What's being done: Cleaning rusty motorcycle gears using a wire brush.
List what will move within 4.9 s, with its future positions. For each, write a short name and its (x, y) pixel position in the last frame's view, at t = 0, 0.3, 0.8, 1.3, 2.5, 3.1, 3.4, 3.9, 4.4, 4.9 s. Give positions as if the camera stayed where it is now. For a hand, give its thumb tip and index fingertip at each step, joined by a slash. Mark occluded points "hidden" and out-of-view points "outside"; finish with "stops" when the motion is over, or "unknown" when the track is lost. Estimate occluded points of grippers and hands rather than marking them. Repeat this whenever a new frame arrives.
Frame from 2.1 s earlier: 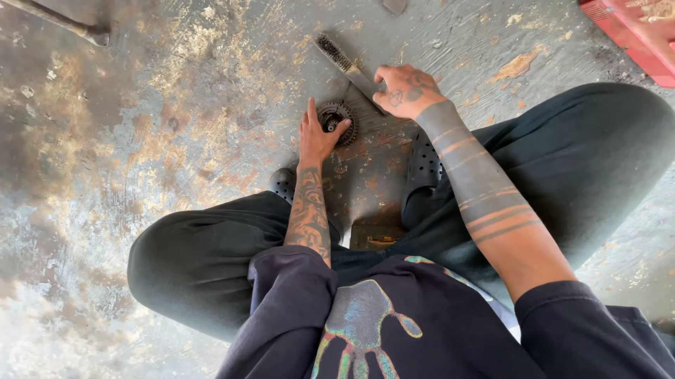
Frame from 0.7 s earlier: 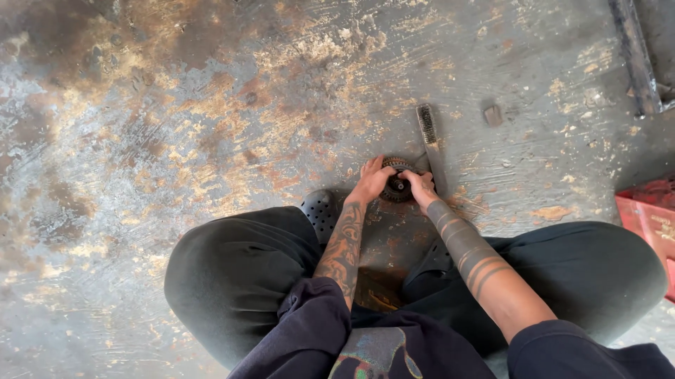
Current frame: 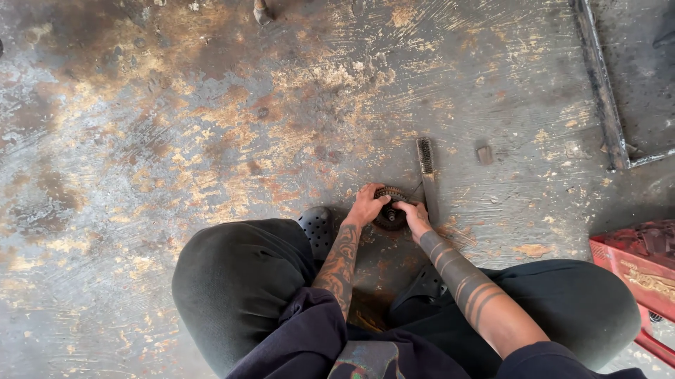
zip-tied stack of rusty gears: (390, 210) (384, 214) (388, 219) (411, 343) (432, 334) (447, 330) (450, 327) (455, 321) (435, 321) (436, 320)
gear cluster on shaft: (391, 215) (385, 218) (388, 222) (401, 345) (444, 312) (458, 313) (441, 337) (448, 331) (452, 297) (428, 333)
left hand: (390, 196)/(384, 186) (388, 198)/(379, 191) (397, 199)/(386, 192) outside/(424, 295) (433, 375)/(427, 319) (451, 358)/(468, 285) (472, 335)/(480, 279) (444, 314)/(467, 267) (396, 348)/(440, 280) (417, 335)/(446, 274)
right hand: (393, 200)/(413, 201) (380, 212)/(405, 203) (383, 213)/(404, 198) (408, 326)/(451, 284) (418, 348)/(456, 288) (448, 377)/(460, 273) (490, 283)/(477, 273) (498, 307)/(496, 261) (434, 344)/(476, 313) (446, 322)/(472, 293)

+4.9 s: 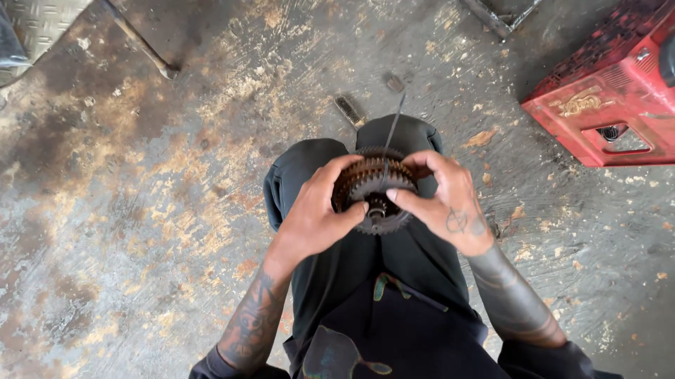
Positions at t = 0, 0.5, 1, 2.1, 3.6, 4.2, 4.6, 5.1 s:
zip-tied stack of rusty gears: (378, 196) (381, 187) (381, 198) (285, 239) (338, 178) (361, 165) (357, 180) (364, 169)
gear cluster on shaft: (377, 208) (382, 190) (385, 158) (381, 191) (463, 152) (450, 138) stops
left hand: (363, 209)/(362, 154) (391, 209)/(364, 141) (378, 229)/(363, 151) (281, 248)/(255, 213) (337, 187)/(316, 150) (368, 175)/(349, 134) (357, 197)/(345, 154) (333, 183)/(359, 157)
right hand: (388, 195)/(401, 166) (390, 177)/(401, 158) (399, 188)/(400, 165) (375, 216)/(377, 158) (450, 151)/(470, 145) (451, 139)/(464, 116) (366, 206)/(370, 149) (376, 181)/(380, 173)

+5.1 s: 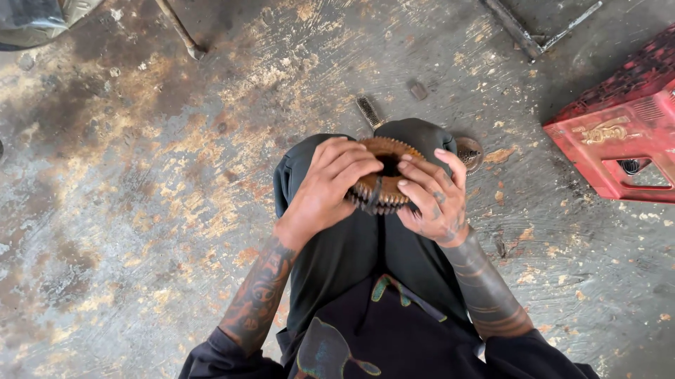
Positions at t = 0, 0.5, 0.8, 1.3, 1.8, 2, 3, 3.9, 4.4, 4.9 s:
zip-tied stack of rusty gears: (384, 175) (386, 166) (386, 165) (373, 173) (379, 173) (388, 164) (388, 148) (389, 145) stops
left hand: (350, 184)/(382, 163) (367, 201)/(364, 168) (378, 192)/(371, 179) (373, 193)/(365, 193) (376, 195)/(370, 194) (387, 190)/(377, 184) (378, 181)/(373, 177) (380, 185)/(376, 179) (381, 189)/(375, 182) (381, 183)/(376, 177)
right hand: (394, 189)/(399, 182) (399, 179)/(392, 174) (399, 183)/(383, 173) (382, 228)/(374, 187) (372, 181)/(380, 181) (382, 167)/(391, 175) (392, 158)/(399, 167) (385, 160)/(393, 169) (390, 181)/(397, 181) (386, 170)/(394, 170)

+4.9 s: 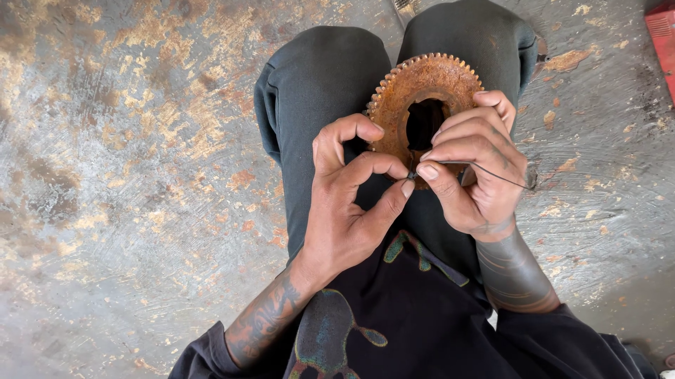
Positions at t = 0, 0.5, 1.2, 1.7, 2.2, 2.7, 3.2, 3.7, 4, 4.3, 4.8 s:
zip-tied stack of rusty gears: (426, 120) (425, 118) (424, 113) (420, 121) (418, 129) (420, 137) (411, 145) (413, 150) (415, 161) (408, 197) (417, 207)
left hand: (411, 189)/(404, 182) (410, 190)/(403, 182) (410, 185)/(401, 178) (404, 188)/(396, 179) (404, 194)/(395, 186) (400, 203)/(398, 192) (400, 199)/(396, 198) (397, 205)/(394, 202) (408, 214)/(401, 211) (392, 221)/(390, 217) (395, 252)/(397, 253)
right hand: (417, 162)/(429, 163) (415, 168)/(427, 169) (412, 170)/(424, 173) (403, 173)/(414, 176) (414, 185)/(409, 174) (404, 176)/(398, 176) (404, 186)/(396, 176) (403, 195)/(395, 193) (405, 193)/(401, 194) (384, 227)/(407, 205) (398, 228)/(405, 229)

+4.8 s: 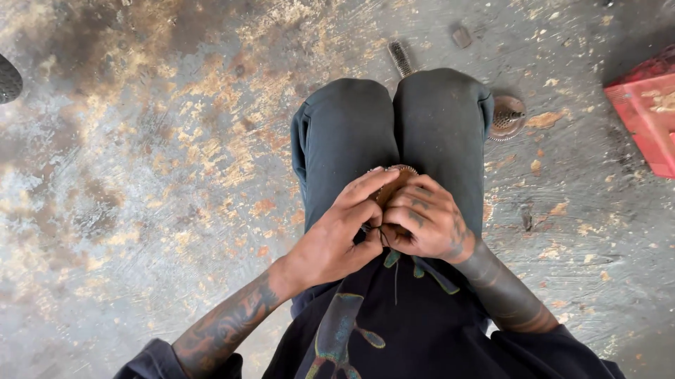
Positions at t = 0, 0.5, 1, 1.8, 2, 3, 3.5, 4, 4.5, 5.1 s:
zip-tied stack of rusty gears: (393, 197) (393, 192) (387, 189) (387, 184) (383, 184) (385, 179) (387, 181) (382, 193) (373, 204) (388, 210)
left hand: (373, 232)/(374, 230) (374, 227)/(375, 223) (368, 225)/(370, 218) (369, 222)/(373, 214) (365, 220)/(368, 214) (368, 221)/(366, 212) (371, 220)/(370, 208) (368, 226)/(370, 223) (371, 237)/(368, 234) (384, 236)/(381, 229)
right hand: (379, 216)/(385, 218) (378, 214)/(384, 217) (378, 218)/(383, 218) (380, 222)/(371, 219) (380, 221)/(372, 223) (378, 221)/(383, 216) (378, 219)/(380, 222) (378, 233)/(371, 222) (371, 216)/(352, 192) (386, 234)/(369, 179)

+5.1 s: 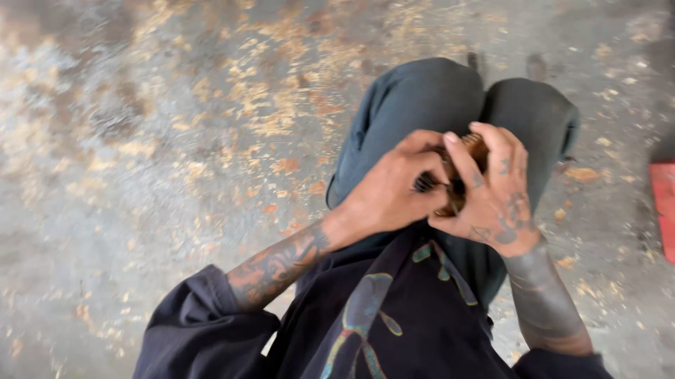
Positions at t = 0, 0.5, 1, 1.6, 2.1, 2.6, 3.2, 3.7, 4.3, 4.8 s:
zip-tied stack of rusty gears: (451, 174) (454, 134) (482, 117) (488, 120) (489, 120) (488, 121) (485, 122) (483, 126) stops
left hand: (443, 195)/(443, 187) (435, 160)/(434, 147) (437, 150)/(444, 137) (444, 151)/(453, 139) (443, 150)/(454, 137) (441, 152)/(452, 139) (440, 153)/(442, 139) (440, 154)/(436, 147) (437, 157)/(437, 148) (434, 159)/(434, 147)
right hand: (431, 204)/(446, 136) (429, 154)/(449, 98) (448, 163)/(457, 158) (461, 153)/(472, 148) (462, 152)/(471, 148) (460, 154)/(471, 149) (451, 160)/(462, 156) (457, 156)/(454, 146) (457, 146)/(454, 141) (456, 143)/(449, 140)

